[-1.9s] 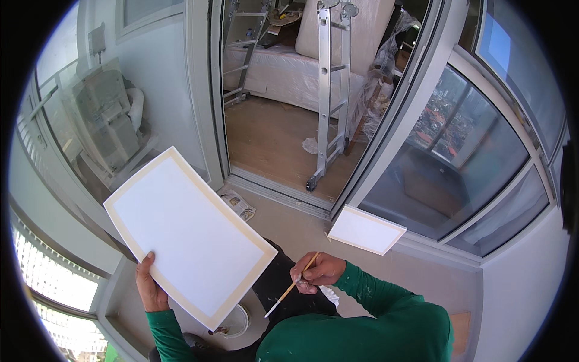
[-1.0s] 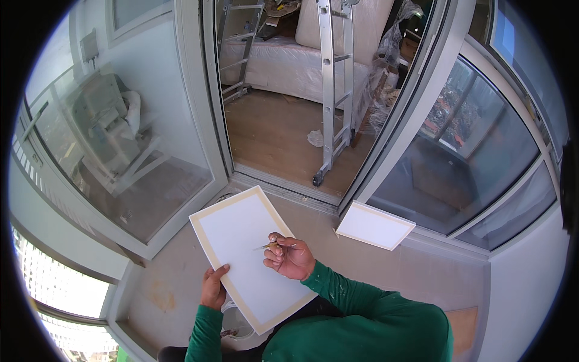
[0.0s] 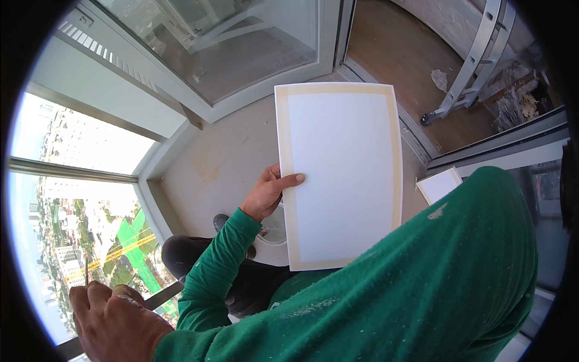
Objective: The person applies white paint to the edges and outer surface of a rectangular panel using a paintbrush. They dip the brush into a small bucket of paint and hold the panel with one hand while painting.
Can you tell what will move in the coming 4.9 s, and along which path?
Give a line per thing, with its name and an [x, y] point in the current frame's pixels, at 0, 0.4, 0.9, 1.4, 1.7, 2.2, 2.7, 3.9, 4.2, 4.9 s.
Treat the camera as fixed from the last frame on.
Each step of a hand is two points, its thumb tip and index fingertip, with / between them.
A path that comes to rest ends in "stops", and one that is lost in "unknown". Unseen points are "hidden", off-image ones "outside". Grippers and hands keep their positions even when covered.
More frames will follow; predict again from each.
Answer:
white panel with taped border: [342, 176] [332, 192] [333, 171] [334, 171] [339, 177] [342, 173] [346, 171] [357, 176] [358, 173] [352, 169]
thin wooden paintbrush: [87, 274] [315, 83] [373, 204] [367, 201] [375, 202] [369, 197] [379, 197] [331, 48] [330, 58] [358, 66]
left hand: [300, 179]/[304, 171] [290, 172]/[295, 166] [290, 174]/[294, 167] [292, 180]/[296, 171] [287, 169]/[291, 152] [290, 166]/[295, 148] [310, 185]/[311, 168] [323, 183]/[326, 165] [322, 181]/[323, 163] [321, 191]/[323, 175]
right hand: [117, 325]/[122, 314] [295, 132]/[288, 117] [360, 224]/[370, 202] [352, 225]/[363, 204] [358, 227]/[368, 208] [355, 219]/[366, 200] [363, 214]/[374, 194] [349, 62]/[341, 48] [342, 68]/[335, 55] [368, 76]/[366, 65]

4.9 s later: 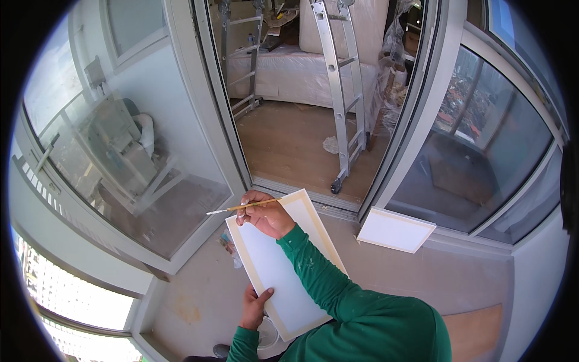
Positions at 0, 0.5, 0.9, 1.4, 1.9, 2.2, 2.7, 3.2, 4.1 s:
white panel with taped border: [285, 265] [290, 265] [284, 266] [279, 270] [279, 269] [279, 272] [277, 276] [288, 273] [288, 278]
thin wooden paintbrush: [242, 206] [260, 216] [261, 215] [254, 207] [258, 204] [262, 204] [271, 199] [274, 198] [282, 191]
left hand: [272, 290]/[269, 280] [279, 289]/[273, 276] [280, 291]/[274, 277] [279, 291]/[271, 278] [281, 293]/[273, 279] [280, 293]/[270, 276] [274, 295]/[253, 268] [249, 285]/[261, 290] [273, 300]/[280, 285]
right hand: [251, 209]/[246, 203] [256, 217]/[254, 215] [252, 216]/[251, 213] [245, 210]/[243, 205] [249, 207]/[245, 205] [254, 206]/[251, 204] [265, 199]/[261, 196] [269, 198]/[265, 196] [276, 191]/[273, 188]

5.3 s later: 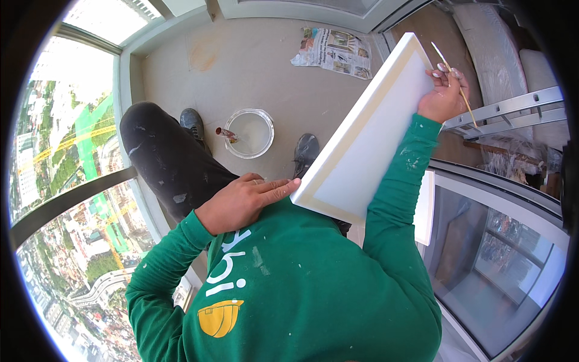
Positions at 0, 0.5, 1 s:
thin wooden paintbrush: [456, 82] [438, 80] [427, 74]
left hand: [264, 203]/[299, 179] [249, 182]/[256, 171] [269, 189]/[281, 161]
right hand: [452, 72]/[452, 69] [433, 68]/[433, 66] [424, 64]/[424, 63]

